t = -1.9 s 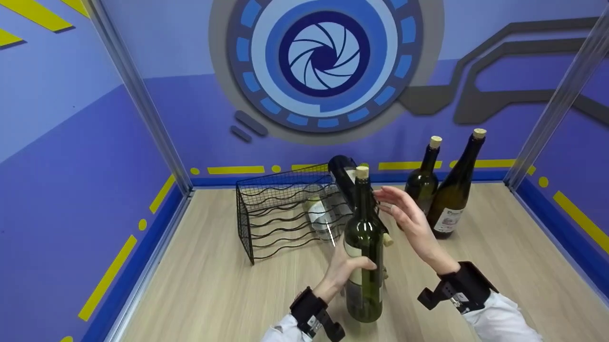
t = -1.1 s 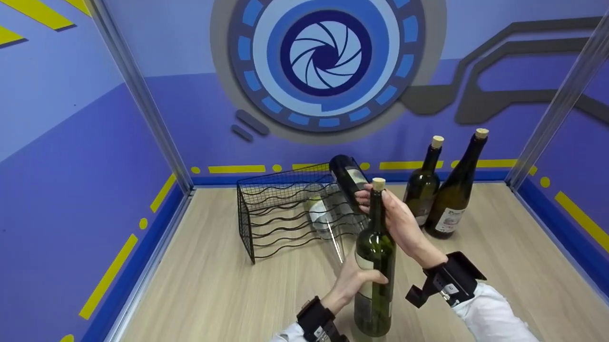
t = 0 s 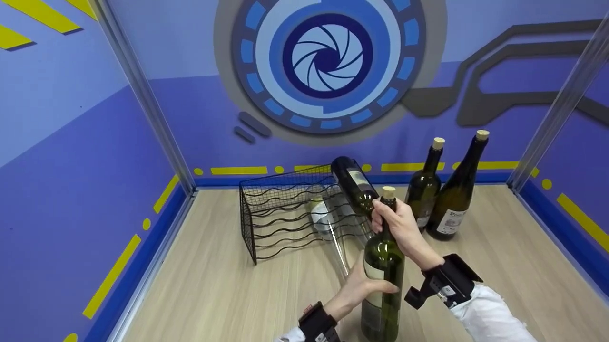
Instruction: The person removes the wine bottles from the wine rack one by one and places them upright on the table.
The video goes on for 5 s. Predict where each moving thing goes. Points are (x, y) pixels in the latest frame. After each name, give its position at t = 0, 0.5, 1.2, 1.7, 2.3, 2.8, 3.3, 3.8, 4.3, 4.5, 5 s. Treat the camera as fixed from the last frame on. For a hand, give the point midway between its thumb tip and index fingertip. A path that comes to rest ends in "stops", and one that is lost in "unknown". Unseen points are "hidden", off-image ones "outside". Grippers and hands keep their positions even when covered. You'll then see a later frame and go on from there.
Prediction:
green wine bottle: (383, 269) (389, 270) (416, 269) (442, 260) (460, 235) (467, 224) (468, 220) stops
left hand: (390, 269) (389, 274) (367, 271) (359, 271) (356, 272) (353, 271) (352, 273) (354, 274) stops
right hand: (378, 210) (380, 213) (409, 211) (440, 203) (468, 185) (480, 180) (482, 178) (482, 177) (481, 177) (480, 177) (505, 165)

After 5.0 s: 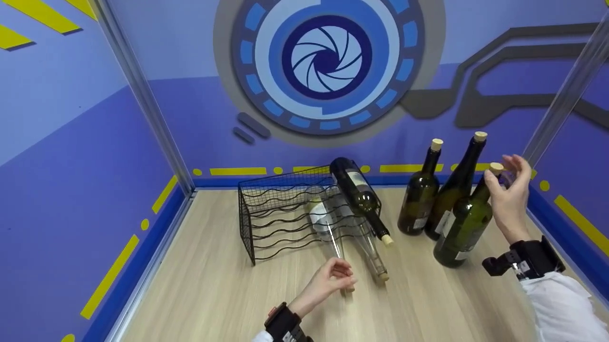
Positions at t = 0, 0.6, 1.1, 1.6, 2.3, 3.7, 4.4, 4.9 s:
dark olive wine bottle: (359, 195) (359, 195) (359, 195) (361, 196) (361, 197) (361, 181) (367, 160) (364, 179)
left hand: (355, 275) (357, 252) (359, 210) (353, 193) (363, 191) (365, 182) (363, 172) (368, 188)
right hand: (503, 167) (441, 191) (411, 229) (404, 246) (405, 252) (416, 253) (410, 245) (410, 240)

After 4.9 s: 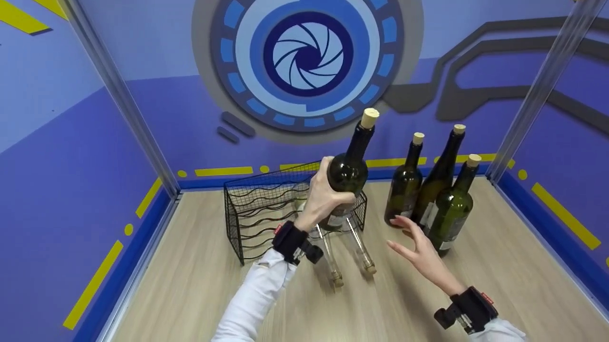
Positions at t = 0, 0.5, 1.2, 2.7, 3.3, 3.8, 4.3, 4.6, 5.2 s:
dark olive wine bottle: (347, 175) (350, 209) (357, 235) (371, 251) (375, 253) (380, 255) (393, 250) (401, 241) (411, 217)
left hand: (352, 183) (358, 212) (366, 236) (377, 247) (381, 250) (367, 238) (345, 238) (338, 239) (335, 246)
right hand: (394, 233) (396, 228) (395, 215) (360, 200) (369, 205) (376, 207) (390, 202) (401, 196) (414, 179)

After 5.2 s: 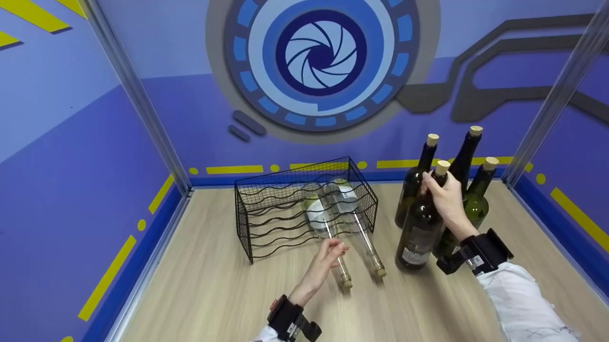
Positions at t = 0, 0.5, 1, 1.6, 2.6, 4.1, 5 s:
clear glass wine bottle: (358, 222) (358, 222) (358, 222) (358, 222) (358, 222) (358, 222) (346, 220)
left hand: (345, 247) (343, 250) (343, 251) (345, 251) (334, 235) (248, 212) (242, 219)
right hand: (427, 181) (433, 177) (436, 176) (435, 176) (443, 165) (373, 237) (370, 244)

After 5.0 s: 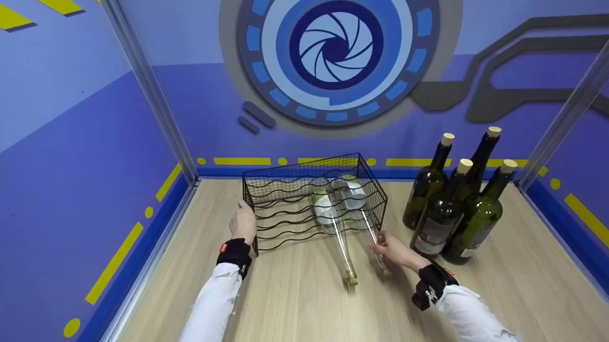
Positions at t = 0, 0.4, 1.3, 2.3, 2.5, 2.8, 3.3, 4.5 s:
clear glass wine bottle: (364, 219) (363, 219) (365, 220) (370, 232) (370, 234) (374, 237) (383, 246) (404, 249)
right hand: (377, 242) (373, 241) (374, 252) (382, 263) (383, 263) (388, 269) (398, 276) (430, 275)

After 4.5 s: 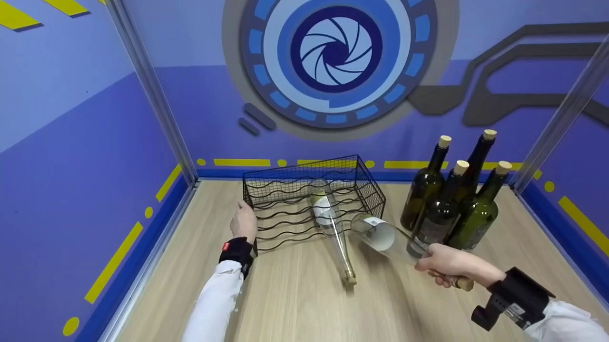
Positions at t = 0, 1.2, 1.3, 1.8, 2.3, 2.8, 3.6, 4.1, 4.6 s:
clear glass wine bottle: (402, 247) (406, 248) (407, 248) (411, 247) (408, 248) (406, 248) (400, 251) (398, 251) (391, 240)
left hand: (248, 211) (257, 199) (270, 195) (352, 233) (380, 243) (382, 243) (378, 247) (375, 248) (371, 242)
right hand: (428, 274) (432, 272) (433, 272) (440, 273) (438, 274) (435, 276) (429, 277) (417, 260) (418, 228)

